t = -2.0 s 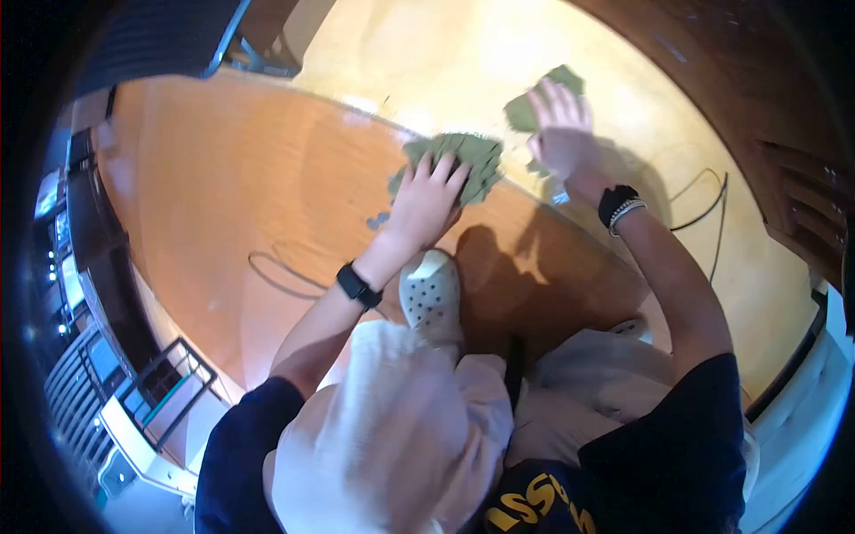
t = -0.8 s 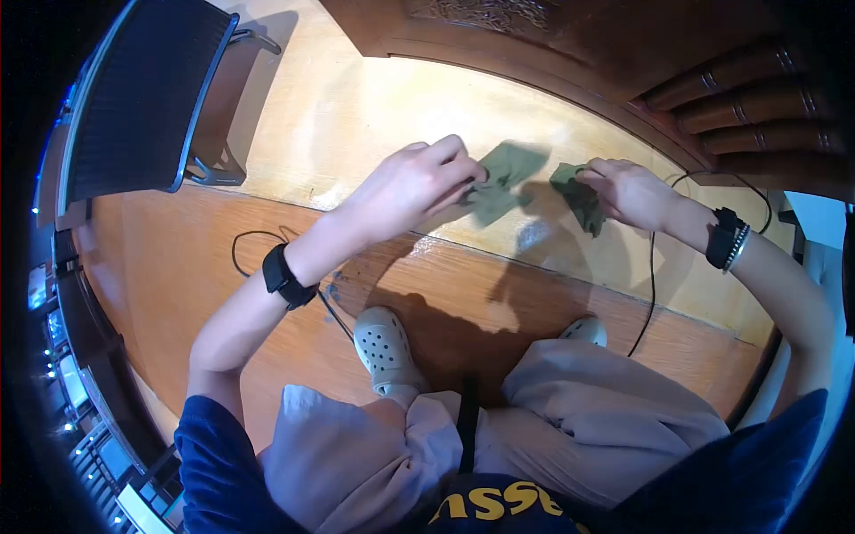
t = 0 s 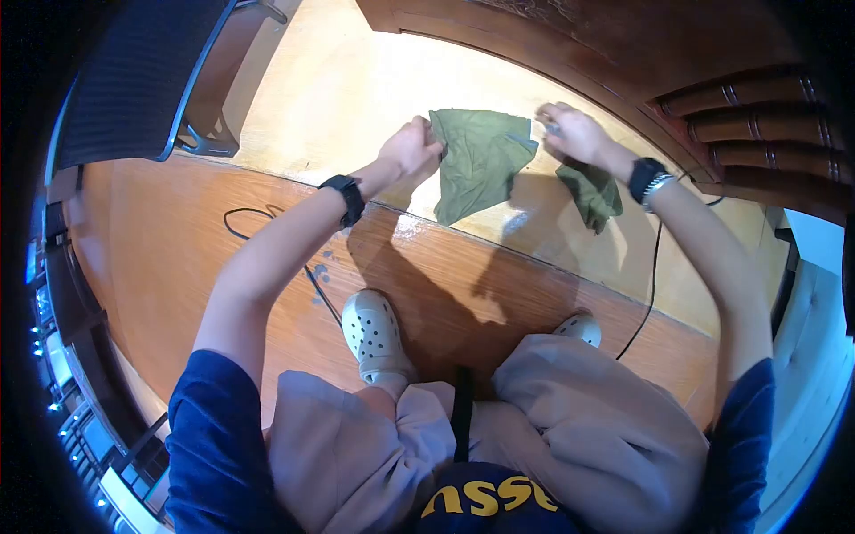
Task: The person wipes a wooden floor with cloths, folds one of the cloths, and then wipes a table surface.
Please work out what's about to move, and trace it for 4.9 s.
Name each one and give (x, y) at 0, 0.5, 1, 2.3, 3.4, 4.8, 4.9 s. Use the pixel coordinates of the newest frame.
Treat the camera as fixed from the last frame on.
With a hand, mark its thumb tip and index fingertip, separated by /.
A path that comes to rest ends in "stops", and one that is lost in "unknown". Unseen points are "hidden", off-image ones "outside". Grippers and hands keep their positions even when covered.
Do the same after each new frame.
large green cloth: (478, 159) (470, 169) (458, 168) (469, 193) (447, 174) (464, 245) (465, 246)
left hand: (442, 145)/(426, 132) (429, 126)/(434, 108) (397, 126)/(392, 108) (425, 231)/(431, 222) (385, 138)/(402, 126) (429, 316)/(443, 307) (423, 272)/(437, 263)
right hand: (550, 141)/(544, 127) (515, 207)/(513, 198) (539, 233)/(539, 223) (490, 165)/(466, 146) (484, 145)/(484, 141) (511, 296)/(507, 293) (513, 253)/(512, 251)

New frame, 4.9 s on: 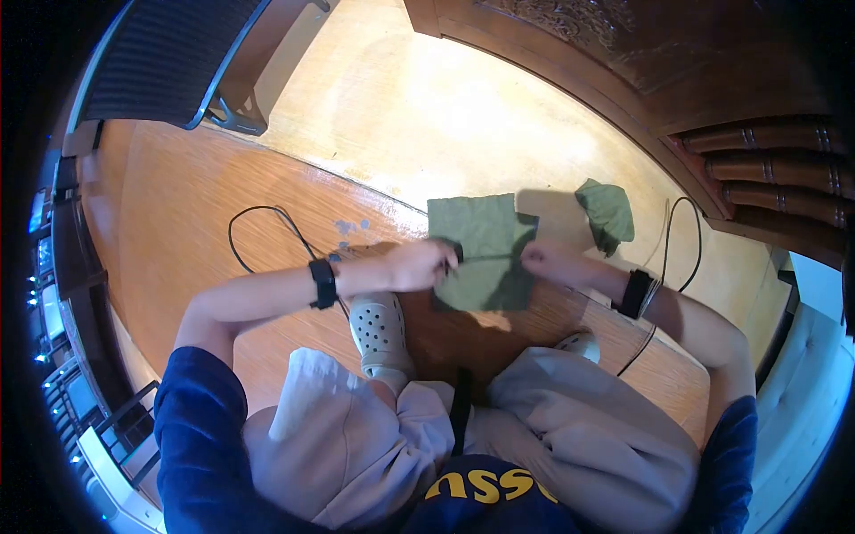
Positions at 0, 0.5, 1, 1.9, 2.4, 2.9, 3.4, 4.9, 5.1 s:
large green cloth: (481, 254) (478, 237) (478, 238) (478, 238) (477, 237) (482, 215) (483, 197) (479, 254) (479, 250)
left hand: (438, 273)/(452, 267) (430, 218)/(435, 210) (432, 281)/(442, 273) (430, 253)/(436, 246) (426, 240)/(434, 232) (434, 166)/(440, 155) (428, 136)/(438, 126) (454, 303)/(452, 293) (450, 234)/(450, 223)
right hand: (526, 266)/(525, 264) (528, 233)/(524, 226) (521, 261)/(524, 250) (526, 257)/(525, 254) (524, 251)/(523, 246) (542, 179)/(543, 180) (544, 154)/(544, 156) (506, 283)/(515, 284) (510, 226)/(519, 236)

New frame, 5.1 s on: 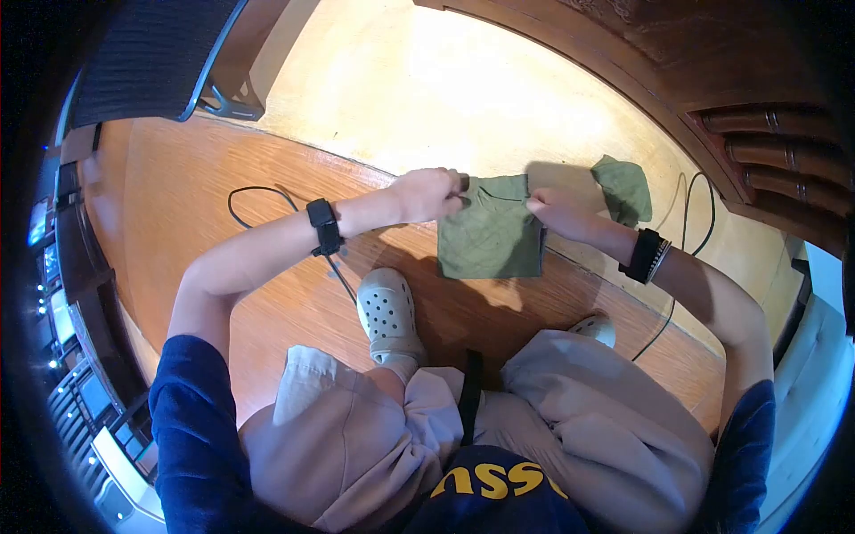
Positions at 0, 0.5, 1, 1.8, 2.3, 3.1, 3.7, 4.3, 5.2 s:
large green cloth: (490, 230) (492, 232) (489, 236) (487, 230) (485, 227) (484, 228) (484, 233) (484, 231) (500, 177)
left hand: (460, 214)/(460, 202) (492, 225)/(507, 197) (500, 229)/(497, 220) (489, 219)/(483, 221) (480, 217)/(471, 223) (476, 218)/(477, 212) (493, 207)/(495, 206) (472, 220)/(484, 195) (436, 149)/(444, 121)
right hand: (523, 204)/(533, 215) (510, 217)/(525, 230) (508, 211)/(508, 228) (517, 237)/(513, 218) (511, 249)/(489, 243) (504, 236)/(502, 231) (503, 203)/(498, 193) (510, 219)/(508, 218) (597, 169)/(585, 164)

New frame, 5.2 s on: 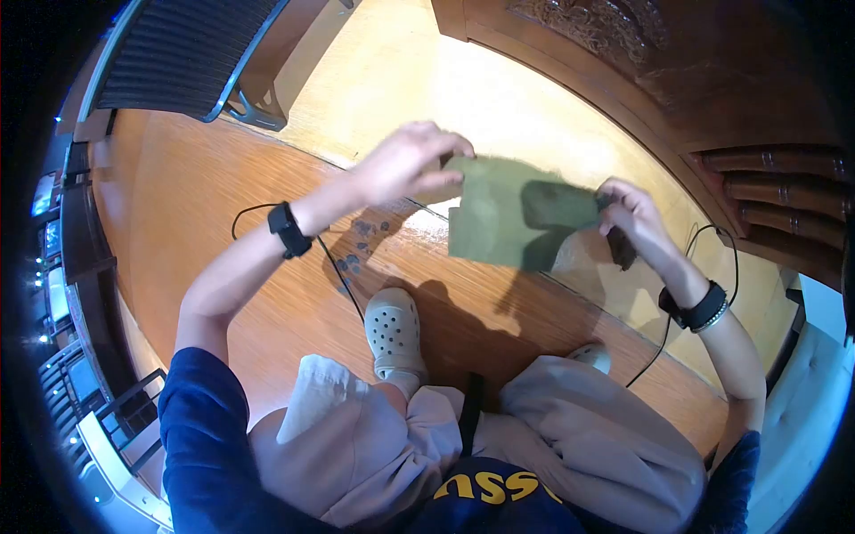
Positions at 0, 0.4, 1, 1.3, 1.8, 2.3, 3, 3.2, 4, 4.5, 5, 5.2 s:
large green cloth: (514, 211) (587, 50) (531, 100) (526, 125) (477, 261) (487, 238) (493, 246) (508, 208) (486, 289) (486, 275) (488, 282) (493, 283)
left hand: (458, 181)/(467, 155) outside (443, 12)/outside (420, 144)/(384, 119) (416, 322)/(411, 306) (453, 254)/(455, 232) (440, 237)/(439, 219) (426, 231)/(418, 206) (440, 299)/(443, 279) (455, 293)/(475, 261) (458, 284)/(479, 264) (464, 273)/(482, 260)
right hand: (602, 208)/(592, 203) (715, 111)/(713, 92) (678, 97)/(671, 82) (631, 144)/(625, 132) (504, 324)/(505, 320) (533, 242)/(532, 245) (538, 257)/(534, 274) (568, 214)/(559, 235) (530, 278)/(529, 273) (520, 289)/(514, 267) (514, 277)/(510, 270) (518, 276)/(516, 267)

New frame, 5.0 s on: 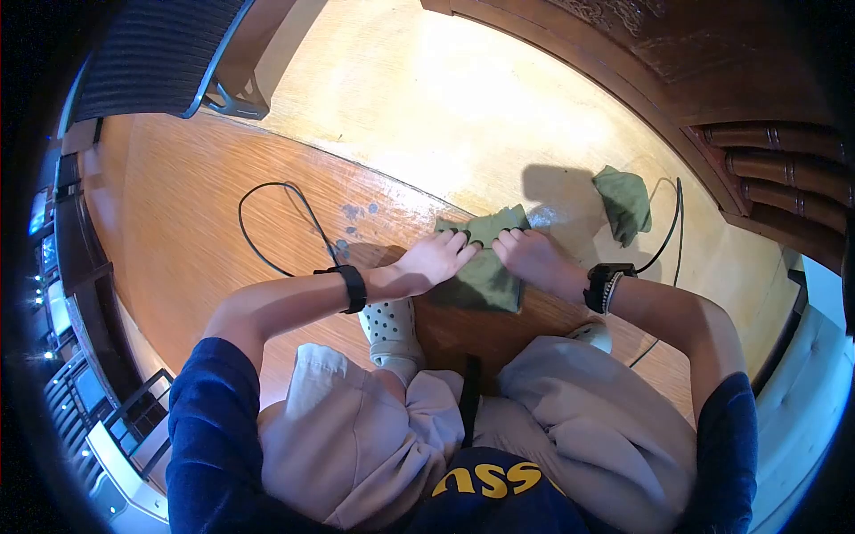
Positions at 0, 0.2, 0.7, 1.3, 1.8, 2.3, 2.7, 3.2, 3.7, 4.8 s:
large green cloth: (482, 262) (487, 262) (480, 225) (483, 203) (513, 123) (521, 140) (520, 140) (372, 210) (302, 233) (406, 201)
small crumpled green cloth: (623, 202) (623, 202) (623, 202) (623, 202) (623, 202) (611, 200) (607, 216) (603, 212) (598, 222) (590, 224)
left hand: (451, 265)/(472, 244) (457, 254)/(475, 240) (449, 254)/(469, 242) (458, 221)/(482, 218) (490, 139)/(503, 128) (483, 142)/(502, 134) (484, 140)/(502, 132) (346, 243)/(350, 223) (287, 260)/(284, 249) (376, 220)/(379, 197)
right hand: (509, 256)/(505, 248) (513, 255)/(510, 246) (522, 260)/(516, 246) (520, 241)/(517, 231) (531, 154)/(535, 153) (619, 188)/(628, 166) (612, 230)/(625, 199) (597, 233)/(605, 196) (602, 236)/(616, 211) (584, 246)/(600, 224)

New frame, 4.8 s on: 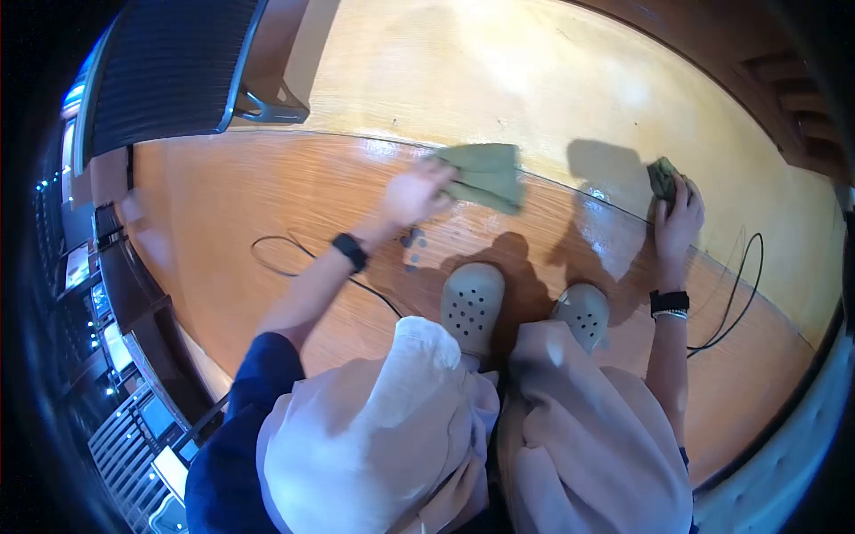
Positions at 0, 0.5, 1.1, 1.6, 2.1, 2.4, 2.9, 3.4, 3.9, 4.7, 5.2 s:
large green cloth: (478, 175) (315, 146) (532, 193) (384, 121) (434, 139) (425, 150) (487, 170) (329, 122) (396, 127) (381, 123) (311, 181)
small crumpled green cloth: (664, 179) (664, 177) (665, 179) (569, 245) (729, 297) (729, 265) stops
left hand: (450, 200)/(449, 176) (347, 163)/(329, 161) (518, 239)/(518, 216) (396, 154)/(379, 142) (443, 174)/(440, 139) (462, 173)/(455, 125) (498, 208)/(530, 172) (345, 102)/(321, 86) (435, 137)/(423, 93) (419, 131)/(399, 91) (338, 173)/(310, 156)
right hand: (666, 201)/(678, 175) (664, 196)/(677, 172) (665, 198)/(676, 175) (588, 270)/(579, 243) (731, 299)/(743, 294) (725, 270)/(737, 269) stops

